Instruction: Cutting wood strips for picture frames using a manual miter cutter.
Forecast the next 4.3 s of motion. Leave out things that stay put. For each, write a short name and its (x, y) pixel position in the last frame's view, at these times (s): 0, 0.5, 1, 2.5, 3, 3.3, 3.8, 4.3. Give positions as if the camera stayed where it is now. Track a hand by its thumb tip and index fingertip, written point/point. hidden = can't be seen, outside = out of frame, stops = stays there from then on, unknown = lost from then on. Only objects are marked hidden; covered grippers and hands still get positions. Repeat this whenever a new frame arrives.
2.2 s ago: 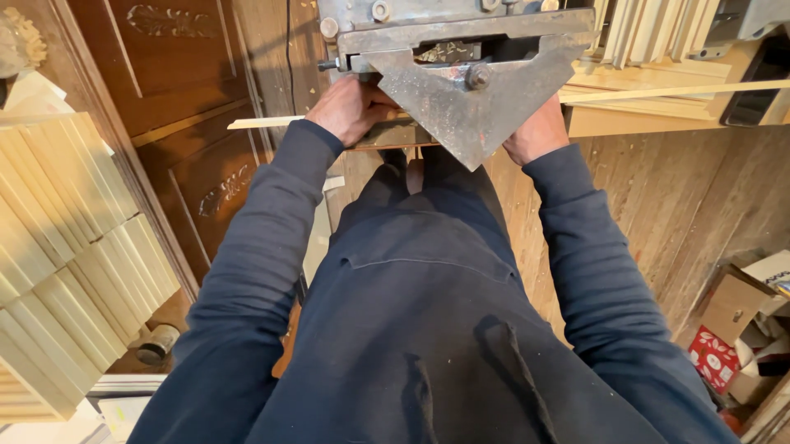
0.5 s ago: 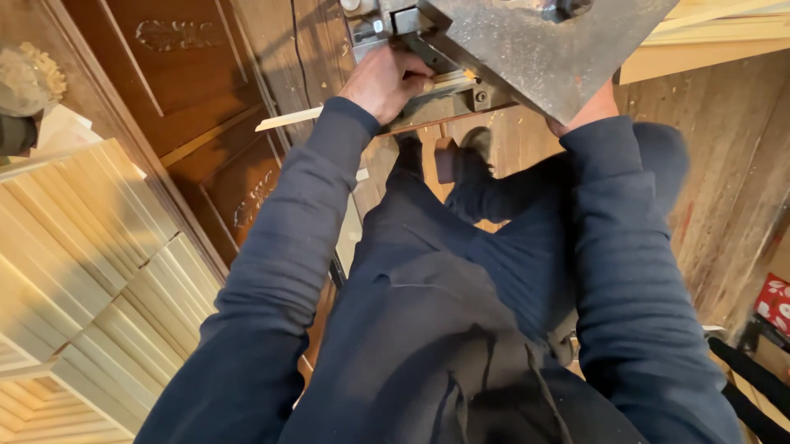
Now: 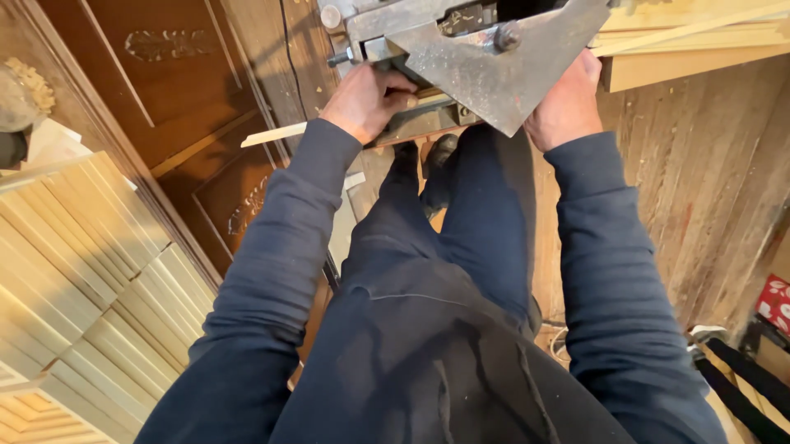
long wood strip: (679, 32) (687, 27) (679, 34) (683, 30) (659, 37) (657, 40) (638, 26) (642, 45)
short mitered wood strip: (389, 107) (382, 113) (382, 112) (380, 113) (370, 110) (369, 108) (361, 92) (372, 107)
left hand: (410, 101)/(408, 88) (408, 101)/(411, 89) (409, 101)/(408, 90) (409, 100)/(407, 86) (402, 100)/(399, 87) (402, 97)/(399, 86) (387, 86)/(391, 75) (399, 92)/(399, 80)
right hand: (507, 90)/(517, 54) (521, 83)/(518, 60) (520, 83)/(515, 61) (510, 84)/(518, 68) (511, 83)/(507, 68) (511, 85)/(506, 65) (513, 84)/(511, 65) (507, 84)/(505, 52)

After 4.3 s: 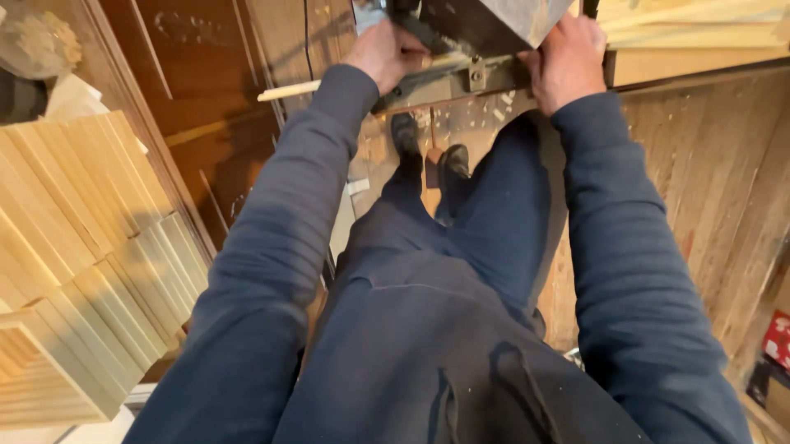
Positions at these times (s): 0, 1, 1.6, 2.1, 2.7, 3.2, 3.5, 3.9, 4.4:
long wood strip: (667, 12) (788, 26) (727, 20) (706, 13) (712, 20) (714, 16) (723, 16) (675, 44) (600, 67)
short mitered wood strip: (395, 72) (408, 86) (402, 85) (395, 84) (394, 85) (395, 87) (394, 84) (388, 92) (382, 92)
small wood offcut: hidden hidden (546, 122) hidden hidden (470, 166) (427, 130) (425, 139) (434, 125)
left hand: (423, 58)/(423, 47) (418, 84)/(417, 78) (417, 82)/(417, 76) (411, 82)/(413, 76) (412, 80)/(412, 75) (412, 81)/(413, 74) (410, 77)/(413, 72) (411, 83)/(408, 72) (238, 127)/(213, 91)
right hand: (530, 53)/(531, 19) (555, 58)/(557, 34) (536, 106)/(561, 98) (461, 98)/(459, 103) (463, 103)/(462, 105) (447, 146)/(440, 115) (414, 121)/(418, 61) (408, 125)/(414, 69) (418, 117)/(421, 78)

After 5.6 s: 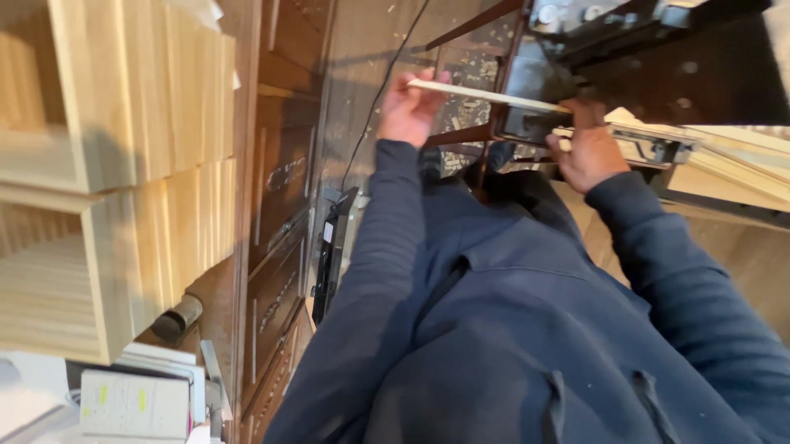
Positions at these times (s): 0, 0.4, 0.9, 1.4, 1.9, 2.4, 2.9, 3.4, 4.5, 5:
long wood strip: (722, 138) outside outside outside outside outside outside outside outside outside
short mitered wood strip: (531, 104) (549, 101) (540, 105) (549, 105) (542, 108) (541, 116) (537, 119) (539, 111) stops
small wood offcut: (564, 144) (561, 149) (552, 158) (560, 158) (707, 189) (728, 140) (734, 136) (728, 136) (722, 138) (729, 138)
left hand: (415, 89)/(412, 81) (535, 78)/(543, 80) (551, 106)/(555, 99) (554, 108)/(558, 99) (556, 110)/(554, 105) (554, 112)/(555, 104) stops
right hand: (552, 138)/(568, 103) (555, 139)/(574, 101) (554, 145)/(579, 95) (556, 147)/(583, 94) (721, 155)/(709, 160) (742, 107)/(735, 126) (746, 102)/(738, 125) (753, 112)/(736, 119) (749, 113)/(734, 118) (756, 112)/(740, 118)

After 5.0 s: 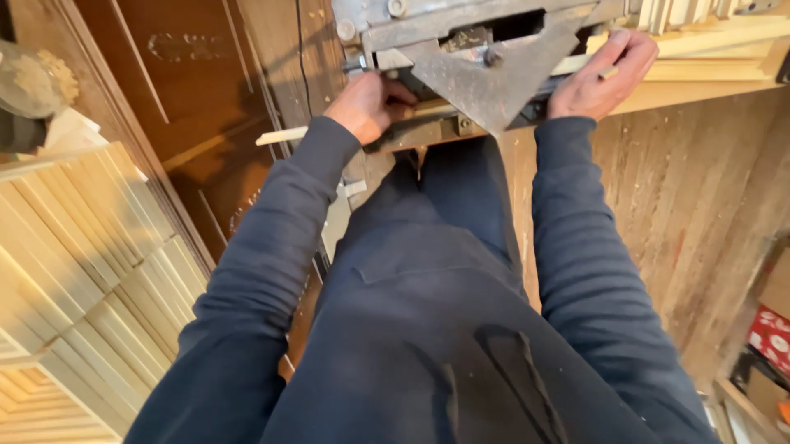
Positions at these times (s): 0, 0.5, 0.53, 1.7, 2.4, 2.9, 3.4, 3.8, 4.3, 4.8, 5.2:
long wood strip: (685, 41) (676, 41) (680, 36) (518, 39) stops
short mitered wood strip: (395, 116) (403, 118) (400, 115) (422, 233) (484, 242) (496, 246) (498, 247) (547, 233) (567, 241) (512, 245) (490, 246)
short mitered wood strip: hidden hidden hidden (429, 237) (491, 247) (510, 238) (529, 229) (545, 222) (564, 227) (512, 234) (493, 235)
small wood offcut: (607, 73) (606, 70) (608, 65) (504, 240) (569, 233) (579, 238) (581, 240) (648, 229) (670, 244) (633, 254) (538, 251)
left hand: (405, 115)/(409, 103) (405, 113)/(410, 98) (400, 114)/(405, 100) (428, 198)/(453, 194) (461, 258)/(474, 243) (474, 263)/(486, 246) (477, 264)/(487, 245) (518, 253)/(537, 236) (534, 262)/(555, 244) (481, 263)/(505, 239) (444, 250)/(492, 234)
right hand: (625, 36)/(616, 45) (620, 37)/(618, 42) (620, 37)/(619, 42) (481, 218)/(473, 190) (555, 213)/(537, 201) (562, 219)/(544, 207) (565, 219)/(547, 207) (631, 205)/(614, 187) (665, 220)/(645, 198) (632, 228)/(615, 205) (528, 246)/(511, 239)

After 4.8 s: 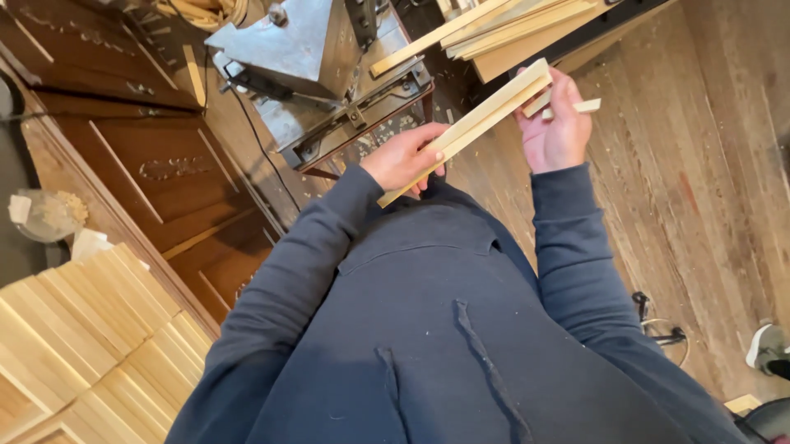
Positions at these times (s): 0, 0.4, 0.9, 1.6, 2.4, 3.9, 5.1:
short mitered wood strip: (467, 138) (439, 132) (461, 133) (423, 169) (450, 181) (629, 112) (777, 14)
short mitered wood strip: (463, 128) (438, 120) (461, 120) (438, 152) (533, 90) (639, 30) (639, 30)
small wood offcut: (580, 107) (492, 135) (502, 123) (489, 143) (585, 74) (744, 50) outside
left hand: (439, 155)/(458, 134) (401, 154)/(433, 114) (404, 163)/(397, 117) (373, 202)/(375, 191) (416, 218)/(416, 215) (632, 161)/(633, 161) (750, 18)/outside
right hand: (566, 80)/(544, 69) (480, 133)/(464, 134) (481, 114)/(467, 120) (473, 133)/(469, 144) (575, 66)/(565, 79) (723, 46)/(713, 67) outside

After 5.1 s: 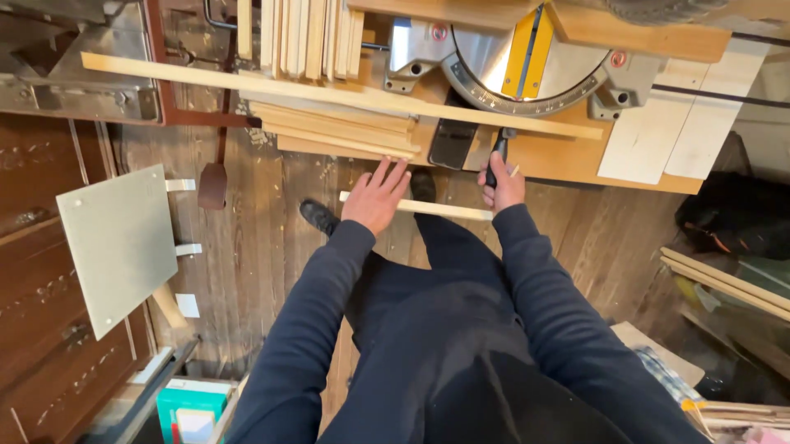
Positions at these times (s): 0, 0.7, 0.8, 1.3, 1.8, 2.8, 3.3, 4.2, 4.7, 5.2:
short mitered wood strip: (417, 207) (421, 196) (421, 195) (422, 191) (424, 188) (427, 197) (428, 196) (427, 194) (432, 193) (435, 196)
small wood offcut: (513, 171) (515, 159) (515, 157) (520, 149) (528, 125) (534, 111) (578, 146) (659, 212) (677, 196) (546, 121)
electric miter saw: (525, 55) (534, 46) (534, 44) (539, 32) (549, 6) outside (557, 7) (557, 7) (557, 7) (566, 0)
open cardboard box: hidden hidden hidden hidden hidden hidden hidden (750, 140) (748, 117) (748, 117)
left hand: (393, 197)/(405, 175) (389, 188)/(398, 159) (388, 186)/(398, 156) (387, 184)/(401, 156) (388, 187)/(401, 162) (392, 195)/(404, 170) (394, 195)/(406, 170) (394, 194)/(406, 169) (397, 193)/(407, 170) (401, 194)/(413, 169)
right hand: (498, 154)/(486, 167) (490, 150)/(491, 160) (488, 150)/(489, 162) (494, 146)/(495, 160) (501, 121)/(503, 136) (514, 102)/(512, 125) unknown

